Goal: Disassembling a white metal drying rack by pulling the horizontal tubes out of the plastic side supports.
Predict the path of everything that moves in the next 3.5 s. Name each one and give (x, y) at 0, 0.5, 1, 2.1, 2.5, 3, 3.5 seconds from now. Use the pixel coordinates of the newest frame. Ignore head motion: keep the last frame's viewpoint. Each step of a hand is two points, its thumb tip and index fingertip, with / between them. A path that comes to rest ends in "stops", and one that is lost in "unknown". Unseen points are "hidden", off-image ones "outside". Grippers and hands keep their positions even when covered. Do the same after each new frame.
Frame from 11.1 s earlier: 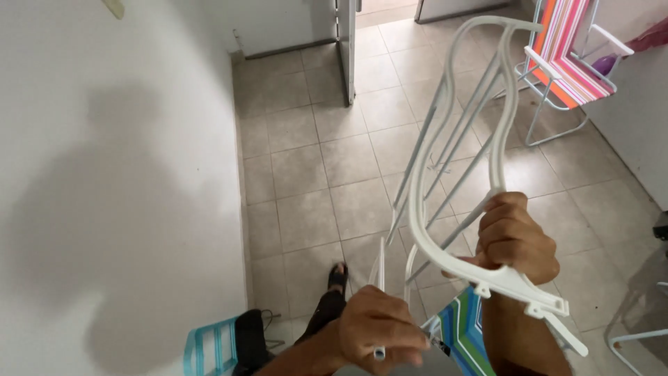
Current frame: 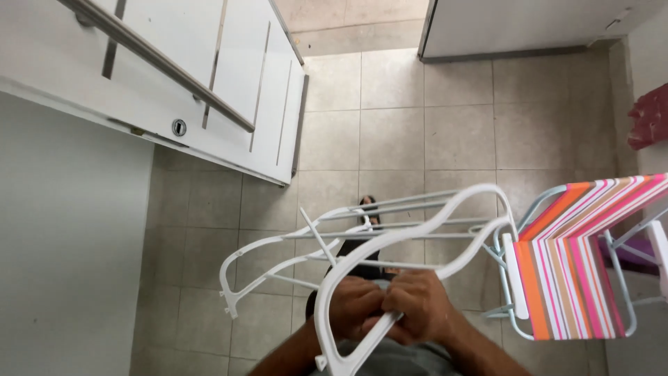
white drying rack frame: (365, 251) (359, 327) (337, 290) (340, 264) (341, 261) hidden hidden
white metal tube: hidden hidden (337, 279) (352, 252) (350, 249) hidden hidden
right hand: (367, 324)/(391, 307) (379, 361)/(386, 372) (386, 304)/(388, 310) (395, 267)/(393, 264) (395, 270)/(396, 265) unknown

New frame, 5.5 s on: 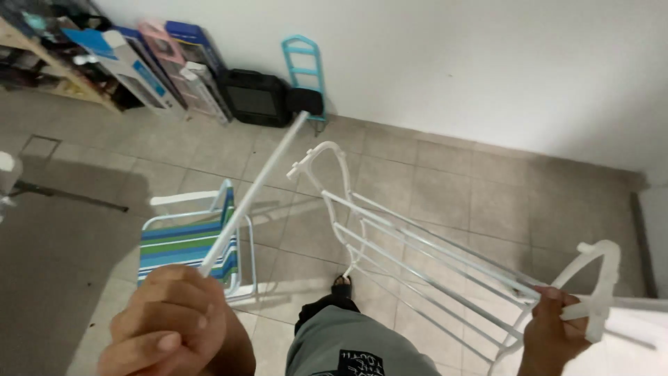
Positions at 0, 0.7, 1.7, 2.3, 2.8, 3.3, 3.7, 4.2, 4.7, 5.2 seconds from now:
white drying rack frame: (438, 272) (308, 64) outside outside outside outside outside outside outside outside
white metal tube: (248, 201) (147, 81) (71, 68) outside outside outside outside outside outside outside
white metal tube: (433, 251) (322, 44) outside outside outside outside outside outside outside outside
left hand: (176, 350)/(182, 333) (148, 55)/(147, 59) outside/(12, 105) outside outside outside outside outside outside outside
right hand: (551, 290)/(539, 291) (435, 30)/(432, 44) outside outside outside outside outside outside outside outside

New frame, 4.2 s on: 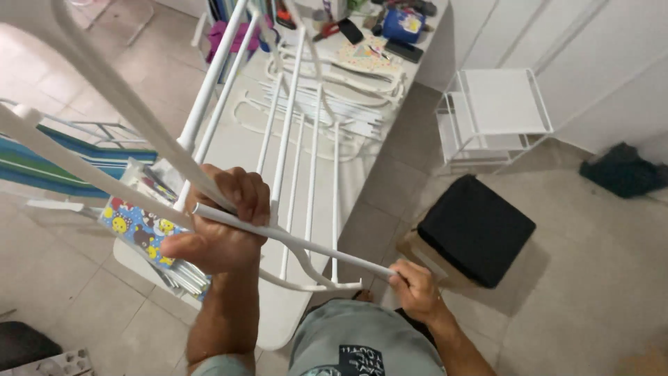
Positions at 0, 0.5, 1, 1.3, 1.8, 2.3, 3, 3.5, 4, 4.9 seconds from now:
white drying rack frame: (256, 136) outside outside (292, 49) (332, 109) (342, 180) (336, 213) (331, 222) (305, 198) (263, 162)
white metal tube: (297, 242) (361, 90) (333, 127) hidden hidden hidden hidden hidden hidden hidden
white metal tube: (214, 71) outside outside (252, 26) (352, 68) (323, 118) (294, 64) outside outside (332, 123)
left hand: (170, 257)/(234, 207) (236, 5)/(230, 40) (320, 39)/(307, 35) (316, 99)/(320, 129) (378, 188)/(370, 208) (363, 235)/(342, 234) (365, 240)/(352, 242) (308, 251)/(301, 256) (220, 184)/(224, 189) (189, 113)/(160, 119)
right hand: (390, 278)/(390, 284) (397, 144)/(397, 155) (360, 131)/(355, 127) (326, 82)/(324, 75) (385, 160)/(378, 168) (347, 233)/(332, 219) (364, 229)/(345, 181) outside outside (374, 141)/(372, 138)

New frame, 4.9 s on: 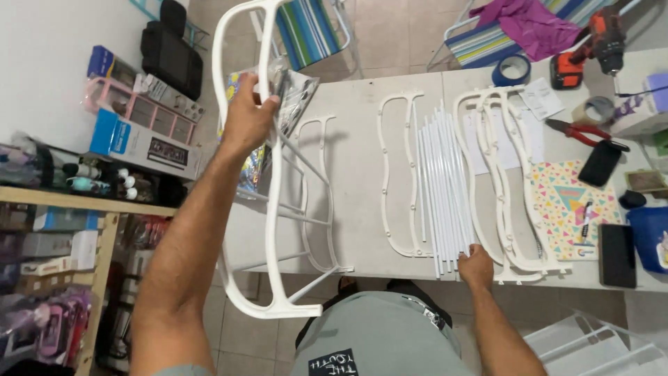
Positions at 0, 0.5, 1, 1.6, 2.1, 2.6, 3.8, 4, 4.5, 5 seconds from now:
white drying rack frame: (287, 188) (274, 187) (279, 186) (321, 238) (194, 297) (164, 316) (149, 323) (158, 321) (140, 341) (179, 331)
left hand: (280, 97)/(264, 76) (211, 197)/(209, 180) (266, 137)/(265, 114) (221, 286)/(262, 266) (227, 291)/(230, 284) (194, 346)/(245, 319) outside/(234, 350) (204, 359)/(226, 346) (124, 374)/(204, 324) (205, 287)/(249, 267)
right hand: (462, 253)/(470, 248) (403, 231)/(404, 218) (308, 308)/(312, 277) (556, 291)/(576, 262) (209, 323)/(248, 284) (189, 362)/(223, 317) (186, 372)/(219, 322) (183, 372)/(218, 324) (177, 375)/(220, 327) outside/(210, 360)

